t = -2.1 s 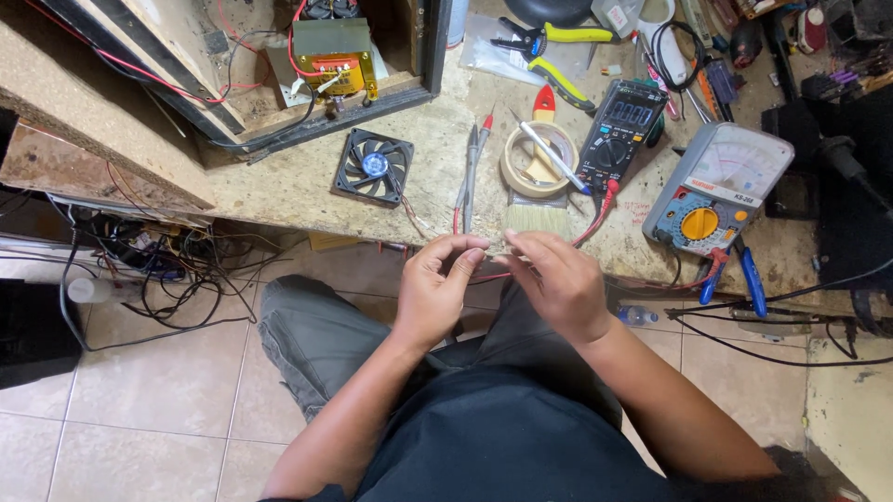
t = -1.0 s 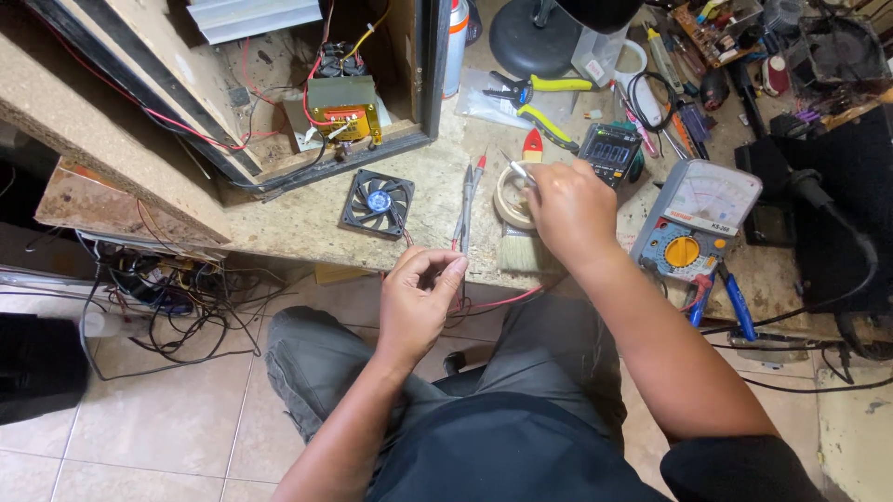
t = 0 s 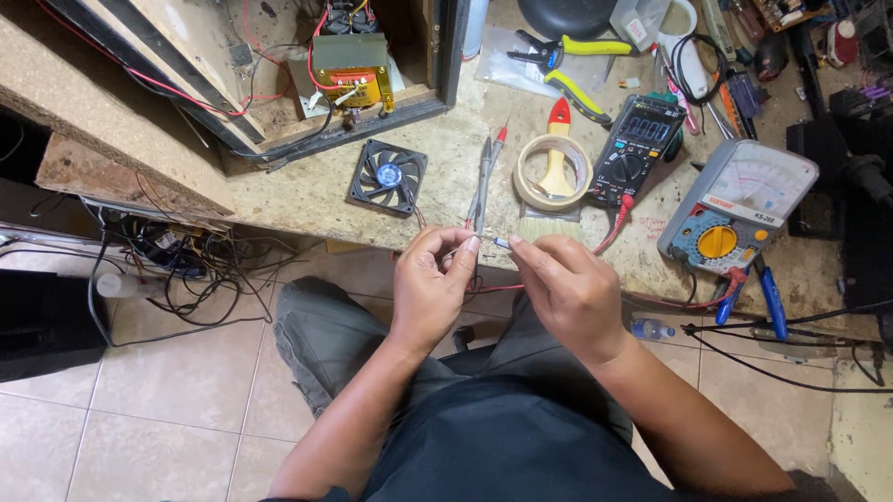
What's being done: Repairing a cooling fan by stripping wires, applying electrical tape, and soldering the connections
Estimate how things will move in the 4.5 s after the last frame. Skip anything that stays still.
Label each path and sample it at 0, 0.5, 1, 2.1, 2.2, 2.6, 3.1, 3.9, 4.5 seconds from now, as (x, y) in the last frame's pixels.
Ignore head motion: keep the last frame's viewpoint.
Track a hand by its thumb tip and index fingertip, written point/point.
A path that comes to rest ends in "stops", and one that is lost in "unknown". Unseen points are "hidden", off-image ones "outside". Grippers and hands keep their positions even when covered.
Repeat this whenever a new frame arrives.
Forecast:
white and blue pen-style craft knife: (511, 244) (510, 248) (502, 253) (496, 271) (493, 272) (487, 263) (533, 218) (493, 254) (496, 257)
thin white wire: (477, 238) (479, 239) (474, 240) (473, 264) (472, 266) (461, 261) (457, 251) (470, 248) (472, 250)
left hand: (473, 241)/(474, 239) (476, 241)/(475, 242) (468, 241)/(473, 240) (474, 264)/(476, 263) (472, 266)/(474, 264) (470, 257)/(474, 256) (458, 249)/(458, 249) (469, 251)/(467, 248) (470, 253)/(469, 250)
right hand: (519, 254)/(515, 243) (520, 257)/(513, 247) (512, 266)/(501, 254) (491, 273)/(486, 258) (489, 275)/(484, 262) (479, 261)/(483, 254) (518, 222)/(515, 207) (494, 266)/(488, 249) (496, 269)/(490, 251)

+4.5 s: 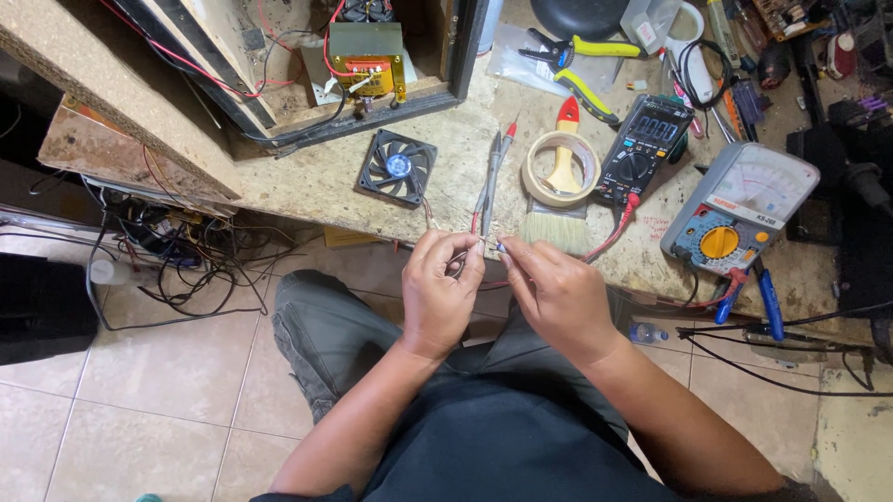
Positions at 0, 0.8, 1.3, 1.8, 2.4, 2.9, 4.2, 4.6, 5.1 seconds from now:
white and blue pen-style craft knife: (505, 250) (504, 253) (501, 253) (518, 247) (500, 270) (537, 210) (549, 106) (581, 111) (581, 111)
thin white wire: (481, 241) (482, 246) (483, 247) (486, 247) (490, 250) (460, 233) (456, 259) (446, 242) (437, 272)
left hand: (479, 244)/(478, 242) (478, 249)/(479, 247) (480, 248)/(481, 246) (484, 248)/(484, 246) (488, 242)/(489, 243) (458, 234)/(462, 238) (451, 232)/(460, 218) (439, 235)/(428, 233) (429, 240)/(415, 236)
right hand: (505, 261)/(499, 243) (503, 265)/(496, 247) (508, 260)/(490, 250) (505, 252)/(499, 231) (494, 250)/(503, 250) (514, 203)/(514, 195) (548, 117)/(566, 107) (447, 253)/(446, 224) (453, 279)/(450, 290)

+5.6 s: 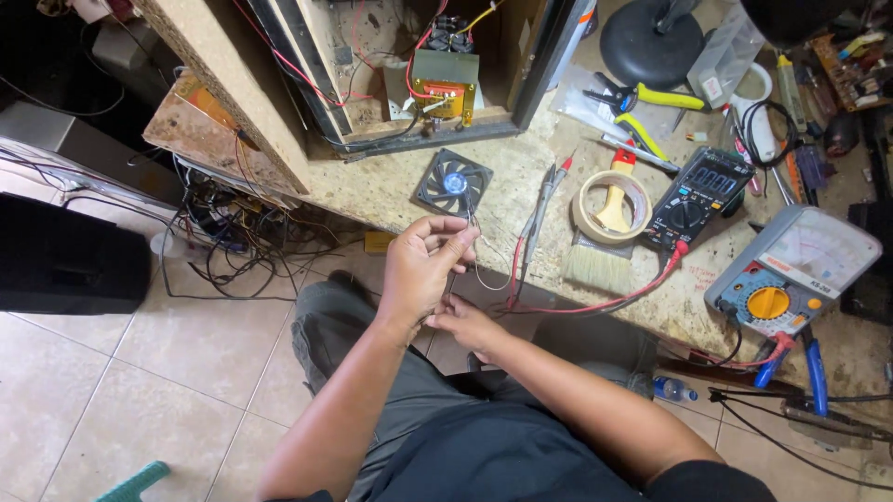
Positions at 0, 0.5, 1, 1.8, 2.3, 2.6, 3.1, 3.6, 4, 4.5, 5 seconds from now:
thin white wire: (477, 271) (478, 263) (490, 233) (503, 204) (512, 205) (526, 208) (545, 191) (537, 188) (548, 188) stops
grey and black soldering iron: outside outside outside outside outside outside outside (693, 230) (652, 225) (643, 226) (641, 225)
left hand: (473, 231)/(465, 224) (480, 224)/(472, 218) (494, 223)/(486, 219) (496, 206)/(496, 199) (510, 204)/(508, 193) (526, 205)/(527, 198) (538, 196)/(543, 184) (530, 189)/(527, 190) (541, 194)/(537, 191) stops
right hand: (424, 317)/(427, 301) (446, 330)/(447, 307) (627, 336)/(611, 299) (507, 207)/(504, 190) (578, 225)/(611, 167) outside outside (742, 251)/(738, 242) (699, 242)/(688, 231) (683, 244)/(678, 235) (675, 244)/(673, 234)

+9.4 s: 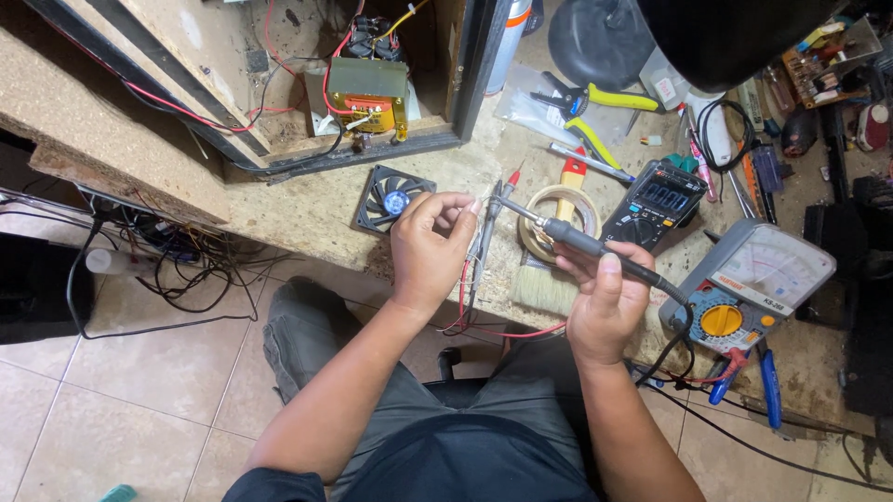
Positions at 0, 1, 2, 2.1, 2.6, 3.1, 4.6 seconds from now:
thin white wire: (480, 204) (478, 205) (478, 207) (478, 206) (478, 206) (478, 206) (493, 362)
grey and black soldering iron: (580, 240) (580, 241) (578, 242) (578, 241) (576, 241) (587, 243) outside
left hand: (475, 207)/(470, 204) (474, 208)/(469, 205) (473, 210)/(470, 206) (473, 210)/(470, 206) (472, 210)/(469, 205) (472, 211)/(468, 206) (486, 364)/(485, 356)
right hand: (614, 258)/(614, 246) (614, 259)/(615, 247) (610, 258)/(610, 246) (610, 258)/(611, 246) (609, 258)/(609, 246) (620, 262)/(620, 249) (869, 316)/(872, 305)

